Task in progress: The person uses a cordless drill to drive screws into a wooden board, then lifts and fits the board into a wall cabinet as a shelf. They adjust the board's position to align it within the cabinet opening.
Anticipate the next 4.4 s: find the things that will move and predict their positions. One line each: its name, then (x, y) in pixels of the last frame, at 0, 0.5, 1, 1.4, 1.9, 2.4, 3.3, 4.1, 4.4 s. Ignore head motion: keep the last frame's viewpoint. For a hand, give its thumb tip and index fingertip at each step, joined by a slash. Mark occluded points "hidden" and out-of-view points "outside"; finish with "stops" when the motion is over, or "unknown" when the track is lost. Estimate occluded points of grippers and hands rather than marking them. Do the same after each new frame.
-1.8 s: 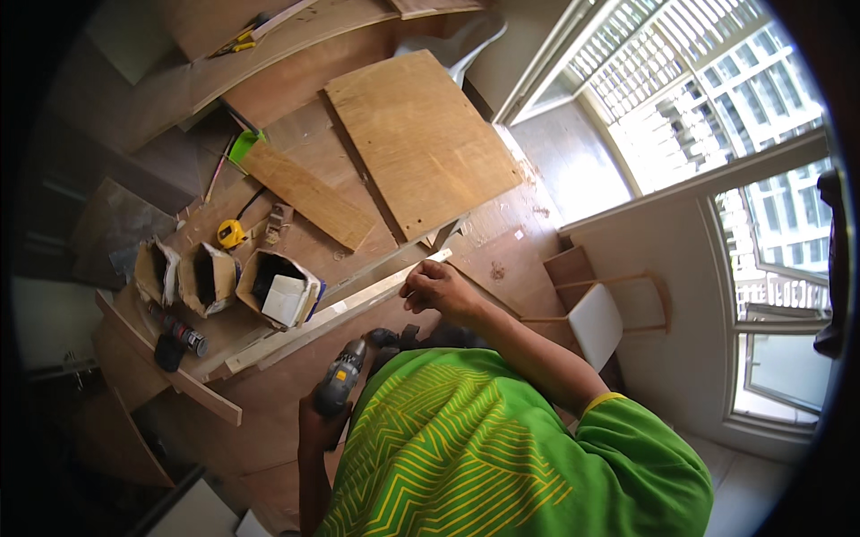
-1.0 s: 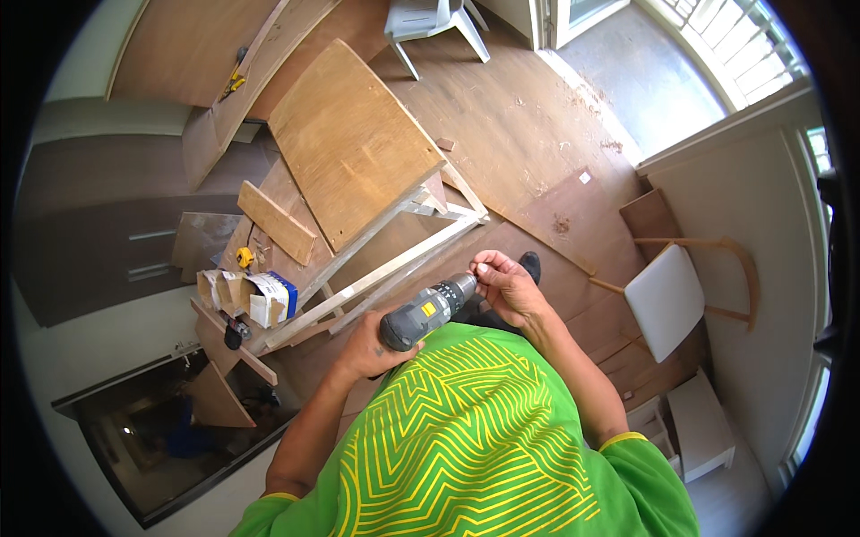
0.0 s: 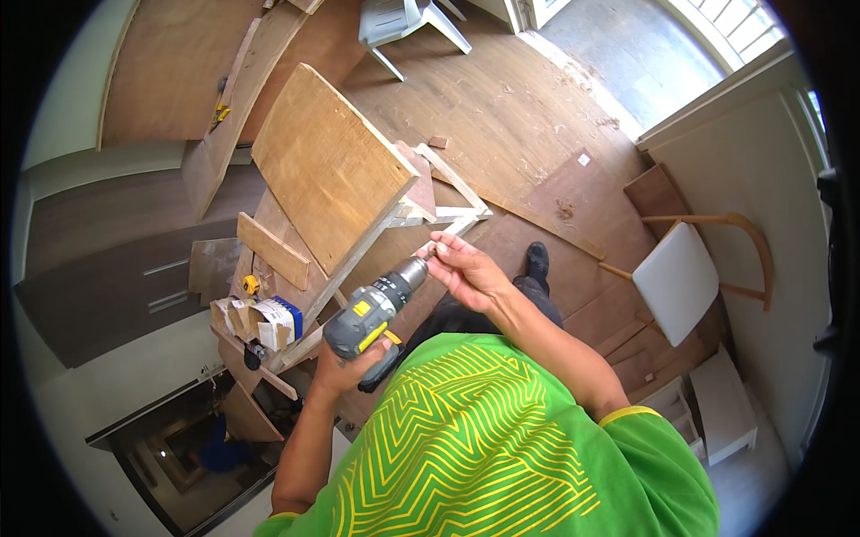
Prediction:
grey and yellow cordless drill: (368, 314) (319, 240) (318, 201) stops
small black screw: (430, 254) (383, 196) (385, 190) (385, 183) (385, 185) (384, 186) stops
left hand: (387, 343)/(380, 327) (328, 272)/(322, 255) (319, 237)/(319, 220) (319, 243)/(316, 229) (316, 246)/(317, 226) (315, 248)/(316, 227) (314, 247)/(316, 230) (313, 250)/(322, 224) (314, 250)/(323, 226)
right hand: (441, 246)/(432, 237) (389, 197)/(388, 195) (390, 190)/(391, 191) (406, 185)/(416, 177) (395, 192)/(408, 177) (388, 161)/(389, 178) (383, 169)/(387, 181) stops

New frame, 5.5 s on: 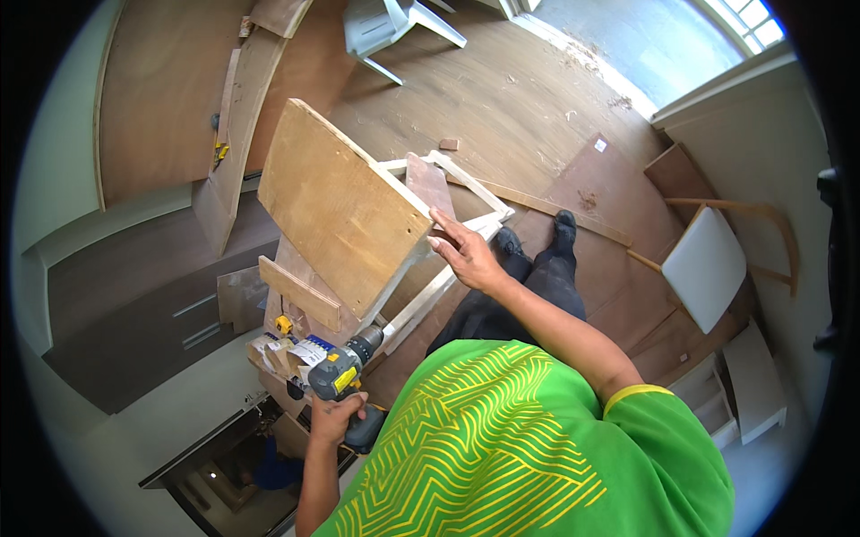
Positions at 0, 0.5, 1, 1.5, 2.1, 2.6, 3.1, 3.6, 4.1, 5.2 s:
grey and yellow cordless drill: (343, 368) (373, 390) (408, 393) (465, 422) (500, 443) (486, 417) (474, 412) (472, 417) (484, 413) (507, 424)
left hand: (363, 396)/(353, 380) (393, 412)/(388, 407) (424, 411)/(421, 413) (481, 423)/(476, 421) (510, 431)/(505, 428) (497, 416)/(490, 413) (487, 412)/(479, 410) (484, 413)/(477, 411) (500, 412)/(490, 408) (510, 410)/(507, 408)
right hand: (429, 237)/(429, 208) (439, 220)/(435, 211) (390, 278)/(418, 226) (376, 255)/(395, 228) (394, 253)/(397, 244) (356, 214)/(357, 198) (296, 157)/(288, 140) (289, 159)/(295, 147) (295, 149)/(296, 141) (324, 345)/(328, 339)

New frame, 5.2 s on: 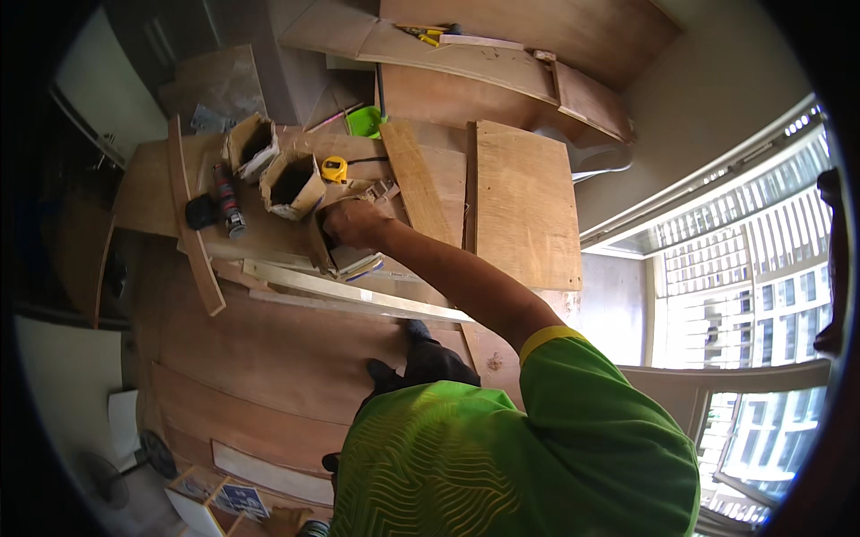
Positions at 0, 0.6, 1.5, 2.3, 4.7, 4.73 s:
grey and yellow cordless drill: (331, 462) (314, 430) (350, 455) (312, 390) (606, 225) (604, 223)
left hand: (347, 451)/(341, 447) (329, 442)/(327, 441) (366, 463)/(363, 462) (324, 402)/(316, 392) (622, 241)/(609, 237) (621, 239)/(608, 235)
right hand: (337, 233)/(339, 232) (371, 194)/(369, 189) (353, 234)/(354, 235) (375, 204)/(375, 206) (615, 230)/(611, 232) (612, 224)/(608, 227)

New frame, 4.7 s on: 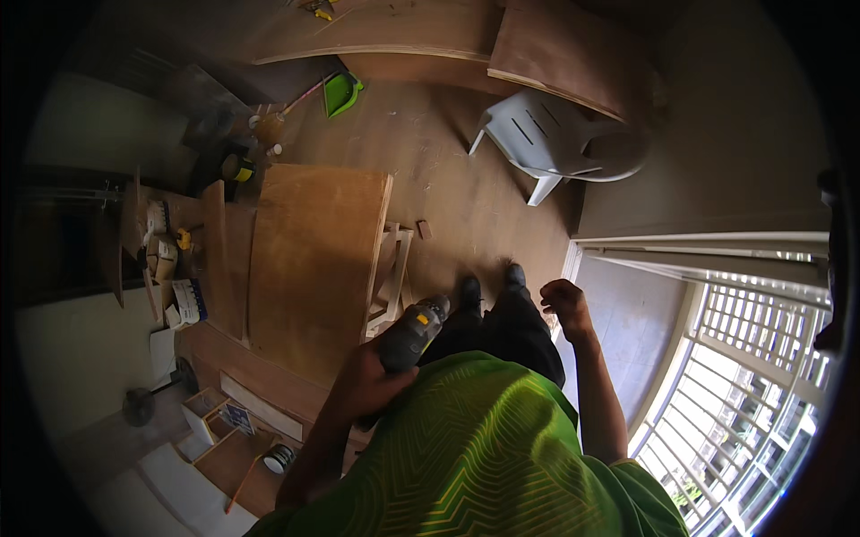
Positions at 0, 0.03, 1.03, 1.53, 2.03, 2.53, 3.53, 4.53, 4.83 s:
grey and yellow cordless drill: (410, 334) (407, 331) (303, 297) (252, 237) (238, 213) (240, 208) (232, 203) (224, 186) (222, 185)
wide plywood board: (316, 266) (316, 266) (316, 266) (316, 266) (316, 266) (316, 266) (318, 254) (314, 228) (315, 226)
small black screw: hidden hidden (295, 174) (292, 185) (291, 193) (292, 195) (272, 165) stops
left hand: (416, 374)/(409, 355) (416, 370)/(408, 351) (339, 307)/(334, 315) (280, 242)/(278, 254) (263, 215)/(261, 220) (264, 211)/(262, 216) (249, 208)/(245, 214) (240, 205)/(239, 208) (238, 205)/(237, 210)
right hand: (547, 293)/(546, 292) (543, 284)/(541, 284) (300, 178)/(299, 175) (296, 187)/(293, 182) (296, 193)/(290, 188) (297, 195)/(289, 189) (305, 186)/(303, 202) (402, 204)/(392, 193) (397, 202)/(393, 194)

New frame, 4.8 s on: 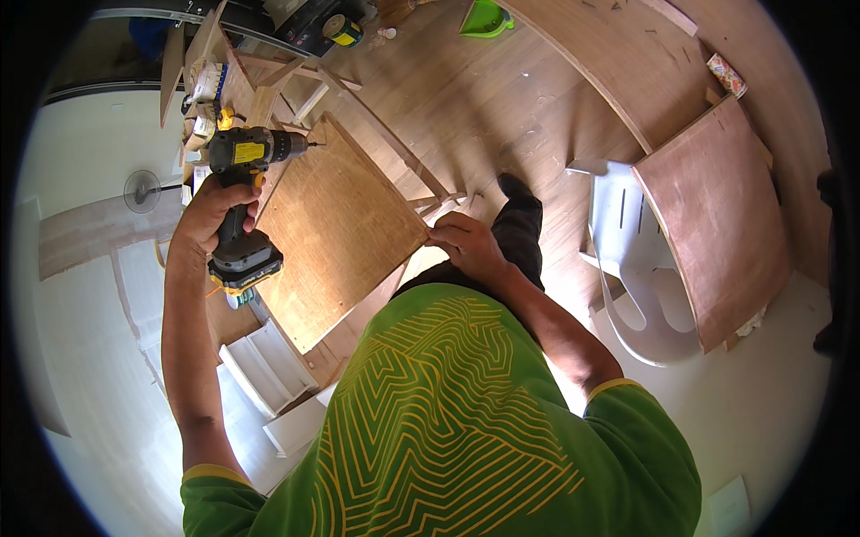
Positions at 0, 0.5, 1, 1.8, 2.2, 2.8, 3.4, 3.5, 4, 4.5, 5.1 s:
grey and yellow cordless drill: (249, 152) (249, 154) (251, 160) (256, 184) (256, 183) (255, 181) (259, 187) (261, 188) (259, 189) (263, 184) (268, 186)
wide plywood board: (333, 231) (333, 231) (326, 218) (330, 214) (332, 214) (336, 217) (339, 223) stops
left hand: (257, 189)/(258, 185) (256, 191)/(261, 183) (262, 198)/(259, 193) (263, 217)/(260, 194) (264, 217)/(262, 195) (262, 214)/(259, 193) (265, 217)/(263, 196) (266, 221)/(264, 199) (264, 222)/(266, 201) (265, 216)/(271, 197) (273, 214)/(278, 195)
right hand: (429, 244)/(430, 234) (433, 239)/(434, 236) (385, 132)/(385, 149) (330, 136)/(334, 141) (330, 137)/(335, 140) (351, 140)/(343, 156) (344, 181)/(359, 176) stops

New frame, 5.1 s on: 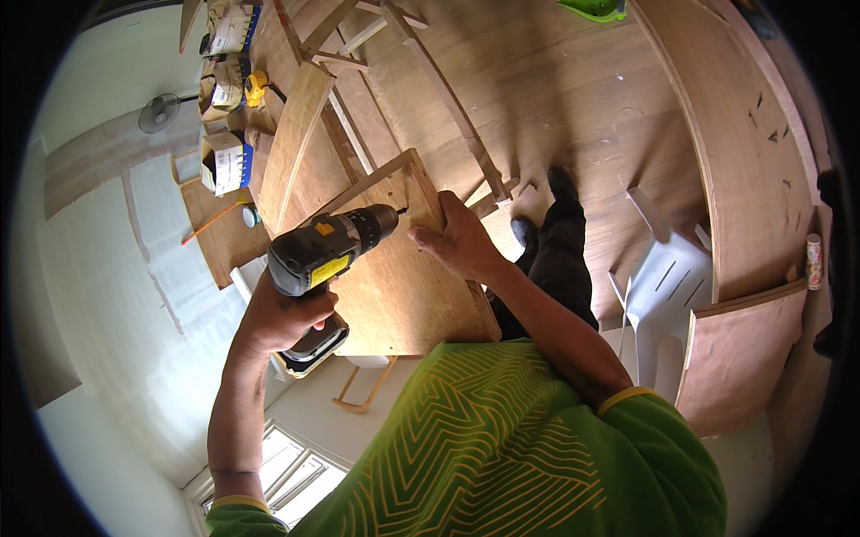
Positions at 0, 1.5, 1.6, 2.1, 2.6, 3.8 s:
grey and yellow cordless drill: (322, 250) (383, 363) (401, 363) (438, 401) (457, 428) (424, 429)
wide plywood board: (396, 266) (380, 259) stops
small black screw: hidden hidden hidden (516, 298) (527, 349) (484, 379)
left hand: (334, 298)/(335, 260) (400, 399)/(394, 376) (413, 401)/(408, 374) (457, 434)/(442, 395) (477, 458)/(459, 419) (434, 456)/(427, 428)
right hand: (411, 232)/(431, 217) (573, 249)/(565, 237) (567, 256)/(561, 244) (527, 297)/(510, 294) (531, 342)/(522, 342) (488, 382)/(482, 373)

